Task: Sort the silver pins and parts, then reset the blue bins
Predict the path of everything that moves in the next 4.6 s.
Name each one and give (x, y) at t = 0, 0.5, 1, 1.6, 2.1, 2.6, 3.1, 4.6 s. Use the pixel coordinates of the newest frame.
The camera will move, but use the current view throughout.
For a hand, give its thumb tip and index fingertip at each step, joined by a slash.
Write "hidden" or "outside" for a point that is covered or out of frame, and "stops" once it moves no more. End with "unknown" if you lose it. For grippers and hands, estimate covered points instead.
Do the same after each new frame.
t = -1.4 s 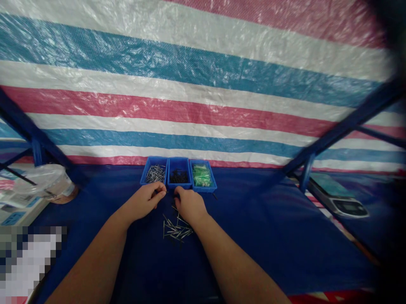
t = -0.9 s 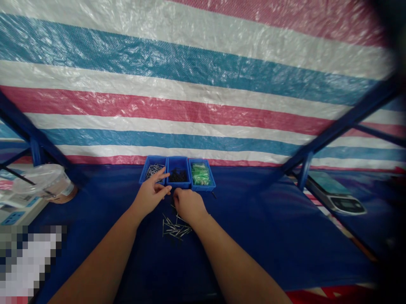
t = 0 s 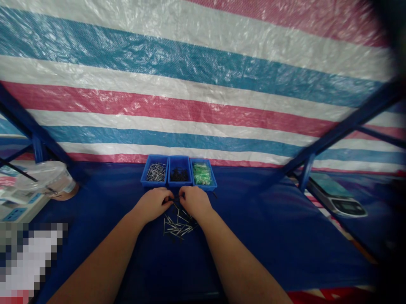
black screw: (214, 195) (214, 195) (214, 195) (215, 194) (216, 194) (211, 204) (192, 201) hidden
silver pin: hidden hidden (174, 203) (178, 202) (151, 176) hidden hidden hidden
left hand: (172, 202)/(174, 200) (170, 200)/(171, 200) (172, 202)/(175, 199) (173, 201)/(175, 203) (151, 174)/(148, 173) (168, 192)/(170, 192) (170, 211)/(173, 207) (172, 189)/(173, 179)
right hand: (183, 196)/(181, 195) (178, 186)/(178, 181) (182, 180)/(182, 181) (188, 192)/(186, 193) (220, 194)/(222, 196) (214, 205)/(213, 206) (194, 208)/(194, 206) (200, 204)/(199, 203)

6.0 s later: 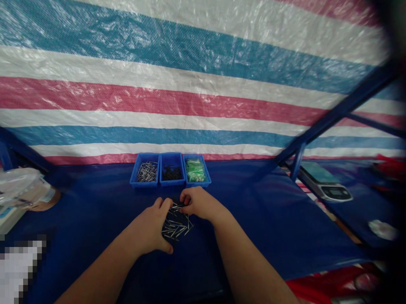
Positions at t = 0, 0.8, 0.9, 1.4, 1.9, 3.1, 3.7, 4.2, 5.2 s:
pile of silver pins and black screws: (176, 222) (172, 216) (172, 216) (172, 216) (172, 216) (173, 216) (173, 217) (173, 213) (173, 202)
left hand: (171, 254)/(174, 209) (169, 292)/(170, 253) (169, 287)/(169, 259) (163, 257)/(167, 257) (172, 187)/(169, 187) (162, 242)/(155, 224) (164, 238)/(161, 228) (168, 223)/(164, 219) (171, 203)/(169, 206)
right hand: (183, 211)/(181, 204) (186, 206)/(188, 203) (185, 206)/(187, 203) (195, 201)/(192, 199) (191, 198)/(187, 195) (188, 201)/(184, 199) (186, 217)/(186, 207) (185, 228)/(182, 211) (183, 204)/(180, 203)

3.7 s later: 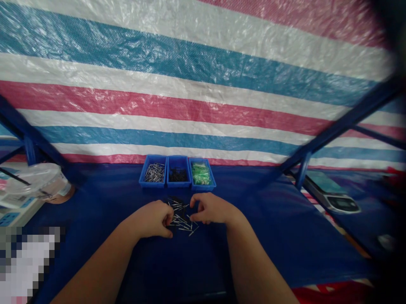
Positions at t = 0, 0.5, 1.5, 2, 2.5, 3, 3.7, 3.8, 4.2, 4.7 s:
pile of silver pins and black screws: (181, 216) (181, 213) (184, 202) stops
left hand: (170, 238)/(167, 228) (174, 224)/(170, 220) (177, 204)/(175, 207) (172, 197)/(171, 200) (159, 181)/(153, 182) (179, 200)/(180, 203) (159, 179)/(149, 193) (163, 183)/(153, 195) (169, 198)/(166, 200) (164, 207)/(169, 204)
right hand: (191, 219)/(191, 209) (190, 230)/(188, 213) (189, 206)/(185, 205) (190, 203)/(186, 202) (190, 201)/(186, 200) (182, 198)/(182, 197) (182, 191)/(179, 191) (180, 184)/(180, 178) (187, 204)/(183, 200) (188, 205)/(184, 202)

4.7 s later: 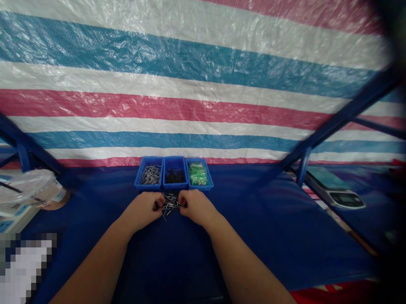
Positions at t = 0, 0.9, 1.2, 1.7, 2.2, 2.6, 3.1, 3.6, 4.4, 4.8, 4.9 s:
silver pin: hidden hidden (172, 197) (170, 189) (152, 184) hidden hidden hidden hidden hidden hidden
left hand: (160, 209)/(165, 206) (149, 183)/(151, 181) (166, 200)/(170, 197) (162, 193)/(164, 194) (149, 185)/(153, 184) (152, 188)/(153, 181) (153, 190)/(154, 181) (155, 188)/(158, 183) (173, 205)/(180, 198) (173, 202)/(176, 203) (172, 201)/(174, 204)
right hand: (185, 207)/(180, 204) (185, 203)/(180, 201) (179, 196)/(180, 196) (177, 191)/(179, 188) (185, 203)/(180, 198) (183, 202)/(178, 197) (181, 201)/(179, 198) (184, 203)/(183, 199) (183, 202)/(183, 203) (181, 207)/(181, 209) (179, 206)/(180, 207)

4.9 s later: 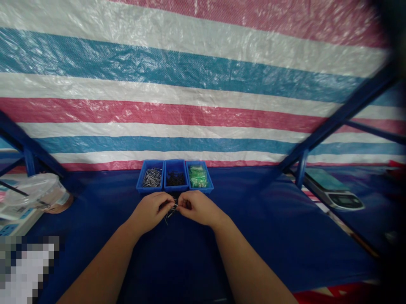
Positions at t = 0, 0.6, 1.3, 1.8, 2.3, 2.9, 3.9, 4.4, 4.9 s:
left hand: (174, 204)/(175, 206) (156, 187)/(152, 193) (173, 208)/(177, 210) (156, 186)/(156, 185) (165, 199)/(167, 199) (169, 199)/(173, 198) (165, 196)/(167, 193) (157, 187)/(157, 186) (159, 190)/(159, 190)
right hand: (180, 208)/(181, 210) (190, 209)/(189, 209) (181, 212)/(180, 215) (182, 210)/(180, 209) (182, 208)/(180, 209) (180, 199)/(178, 200) (181, 203)/(179, 204) (176, 204)/(173, 201) (173, 206)/(172, 207)

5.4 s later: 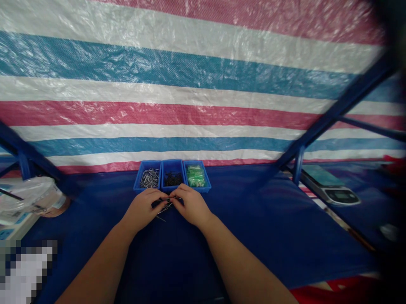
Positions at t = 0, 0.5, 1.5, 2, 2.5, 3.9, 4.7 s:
left hand: (167, 202)/(170, 200) (149, 185)/(149, 179) (143, 183)/(141, 176) (159, 200)/(164, 202) (166, 213)/(169, 211) (149, 189)/(153, 188) (163, 212)/(164, 210)
right hand: (173, 199)/(170, 198) (173, 208)/(168, 205) (166, 210)/(168, 207) (171, 207)/(169, 209) (175, 210)/(173, 210) (175, 192)/(173, 185) (185, 209)/(182, 210)

